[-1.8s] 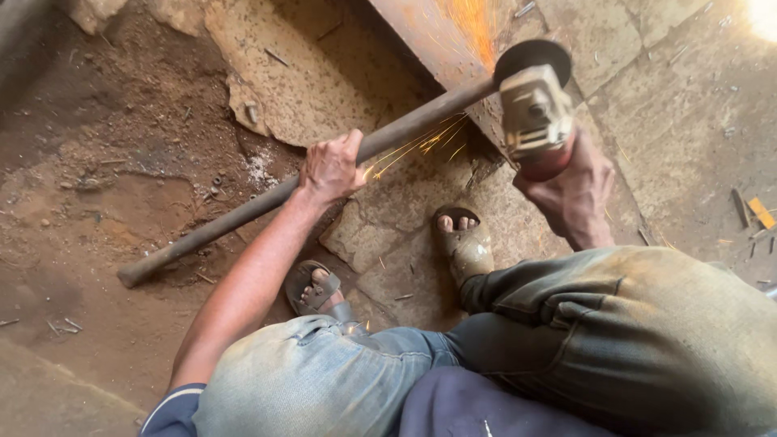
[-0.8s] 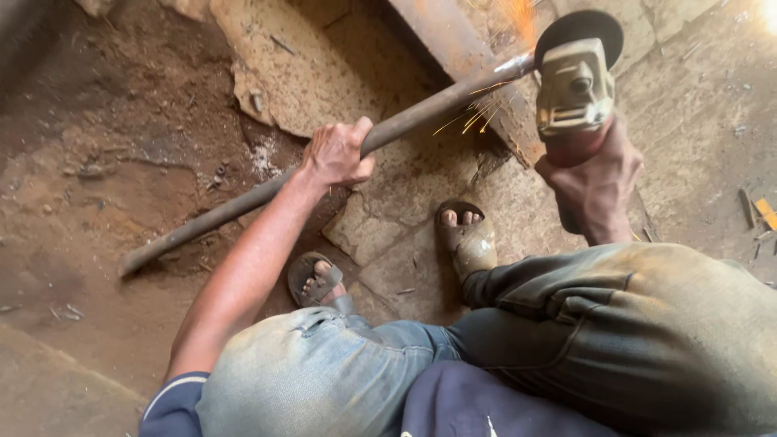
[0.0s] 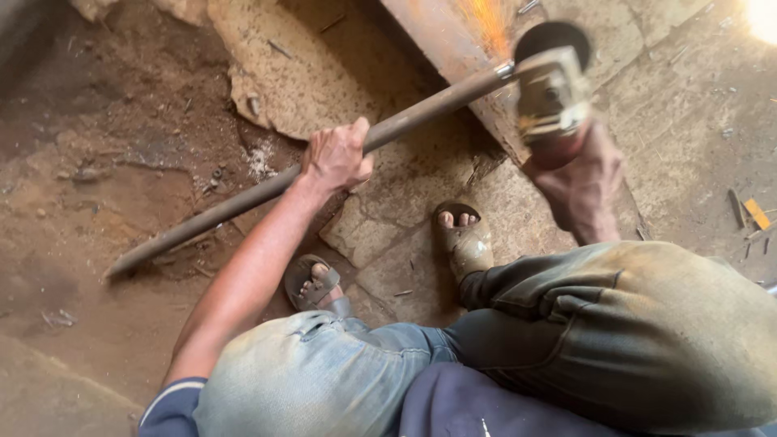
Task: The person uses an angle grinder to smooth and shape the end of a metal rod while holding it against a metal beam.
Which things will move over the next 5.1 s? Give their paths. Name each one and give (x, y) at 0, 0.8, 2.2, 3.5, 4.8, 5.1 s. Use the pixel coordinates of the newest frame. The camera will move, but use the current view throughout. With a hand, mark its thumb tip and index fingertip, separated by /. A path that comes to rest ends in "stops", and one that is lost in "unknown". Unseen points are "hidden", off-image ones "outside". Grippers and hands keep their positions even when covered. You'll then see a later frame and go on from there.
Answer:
red angle grinder: (554, 107) (544, 112) (547, 113) (554, 110) (685, 124) (632, 93)
right hand: (532, 157)/(581, 107) (535, 162)/(581, 108) (533, 164)/(578, 113) (530, 153)/(574, 108) (645, 159)/(658, 115) (611, 128)/(601, 86)

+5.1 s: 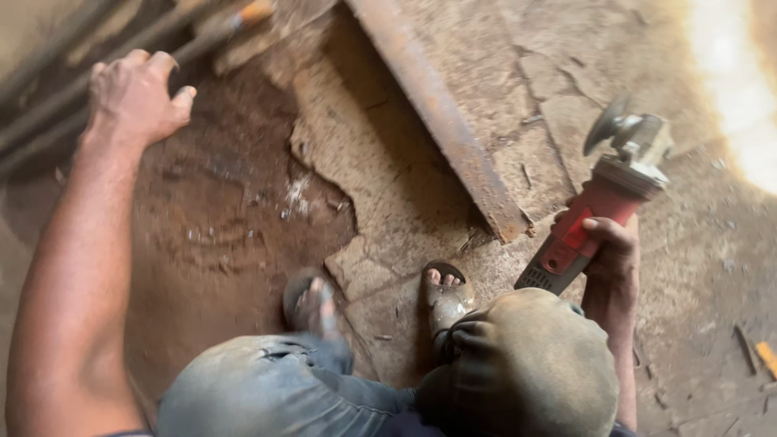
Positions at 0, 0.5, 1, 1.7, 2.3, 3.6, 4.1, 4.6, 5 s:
red angle grinder: (611, 198) (613, 220) (625, 236) (579, 228) (560, 226) (563, 228) (562, 223) (549, 220) (546, 217)
thick metal rod: (83, 121) (83, 121) (170, 130) (370, 222) (370, 226) (359, 225) stops
left hand: (193, 96)/(169, 69) (183, 152)/(140, 118) (211, 127)/(196, 111) (405, 220)/(399, 195) (406, 227)/(396, 202) (379, 228)/(379, 209) (374, 219)/(372, 213) stops
right hand: (592, 224)/(587, 190) (617, 229)/(608, 211) (601, 262)/(611, 234) (544, 269)/(592, 230) (537, 270)/(583, 232) (539, 269)/(585, 230) (539, 265)/(582, 225) (531, 262)/(573, 225) (537, 259)/(575, 224)

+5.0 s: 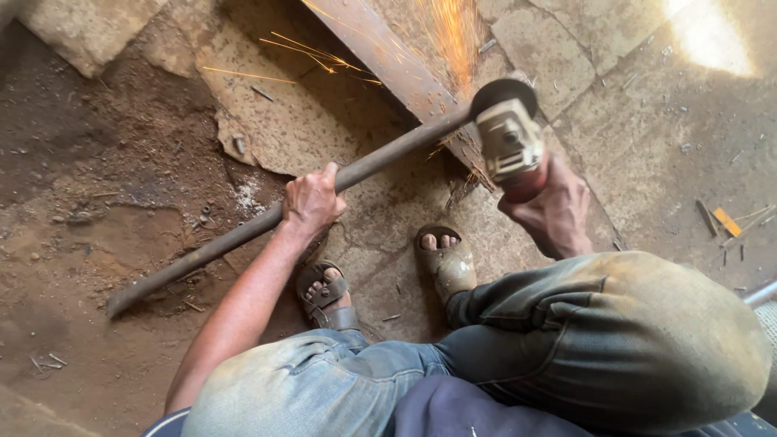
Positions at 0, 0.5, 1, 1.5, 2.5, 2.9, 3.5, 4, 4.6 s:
red angle grinder: (512, 148) (523, 137) (522, 137) (508, 146) (533, 126) (508, 147) (508, 144) (518, 138) (517, 139)

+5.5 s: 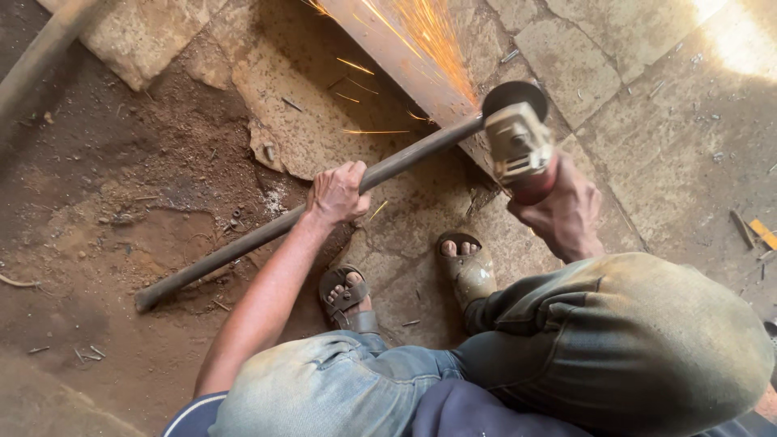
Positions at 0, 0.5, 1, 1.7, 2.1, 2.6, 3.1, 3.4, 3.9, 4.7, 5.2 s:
red angle grinder: (521, 151) (545, 137) (528, 147) (532, 152) (549, 148) (528, 152) (528, 144) (525, 144) (534, 140) (517, 143) (543, 128)
right hand: (519, 197)/(554, 151) (526, 192)/(562, 151) (522, 193)/(558, 150) (524, 200)/(559, 157) (534, 198)/(573, 152) (521, 200)/(557, 155) (519, 195)/(556, 151) (522, 193)/(555, 153) (524, 188)/(559, 146) (519, 186)/(554, 143) (523, 181)/(562, 141)

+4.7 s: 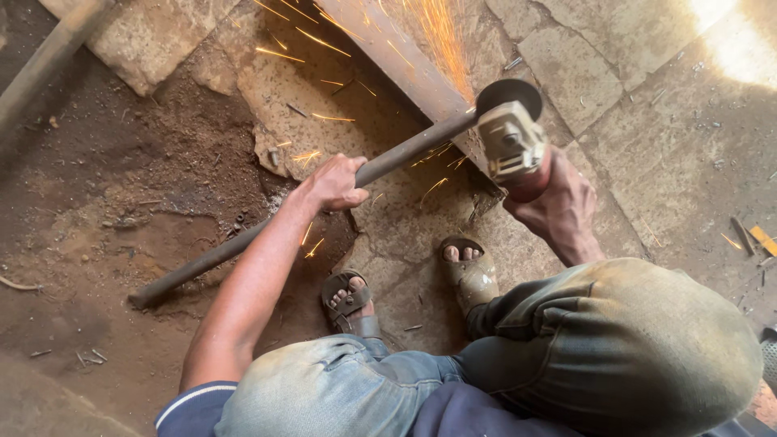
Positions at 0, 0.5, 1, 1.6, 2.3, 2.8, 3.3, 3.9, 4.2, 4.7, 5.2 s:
red angle grinder: (514, 148) (539, 133) (510, 154) (524, 145) (509, 148) (613, 172) (616, 182) (601, 183) (599, 215) (602, 205) (596, 217)
thick metal rod: (330, 191) (333, 192) (337, 188) (336, 191) (340, 188) (316, 126) (336, 37) outside outside stops
thick metal rod with rusty tip: (41, 67) (41, 67) (41, 67) (41, 67) (41, 67) (41, 67) (41, 67) (41, 67) outside (119, 178) (313, 219)
left hand: (360, 190)/(360, 171) (359, 193)/(364, 176) (356, 188)/(358, 173) (363, 183)/(357, 175) (362, 176)/(358, 169) (293, 145)/(288, 141) outside (72, 95)/outside (71, 92)/(24, 67) (223, 135)/(208, 140) (378, 183)/(366, 147)
right hand: (515, 191)/(550, 149) (519, 186)/(557, 146) (515, 198)/(548, 147) (514, 193)/(549, 146) (510, 195)/(543, 148) (568, 208)/(611, 171) (571, 216)/(616, 182) (554, 220)/(605, 190) (559, 244)/(611, 215) (554, 236)/(606, 206) (556, 244)/(599, 212)

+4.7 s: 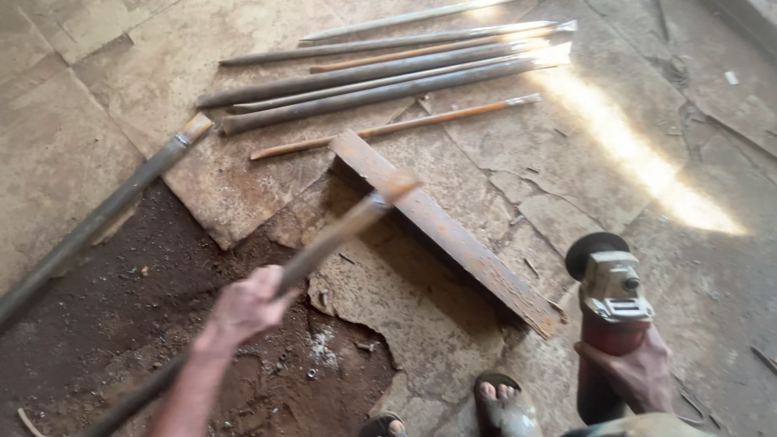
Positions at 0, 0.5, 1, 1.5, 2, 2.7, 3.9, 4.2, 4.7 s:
red angle grinder: (613, 316) (611, 326) (623, 330) (623, 329) (591, 324) (570, 314) (562, 276) (570, 280) (569, 281)
thick metal rod with rusty tip: (249, 310) (367, 349) (450, 380) stops
left hand: (289, 282)/(276, 288) (409, 315)/(397, 285) (478, 364)/(504, 336) (563, 421)/(577, 387) (586, 423)/(536, 326) (587, 387)/(574, 344) (576, 339)/(561, 304) (583, 342)/(564, 301) (583, 344)/(567, 305)
right hand: (580, 349)/(618, 317) (584, 357)/(613, 322) (595, 354)/(612, 318) (615, 350)/(600, 308) (586, 347)/(575, 300) (566, 338)/(560, 292) outside outside/(435, 434) outside

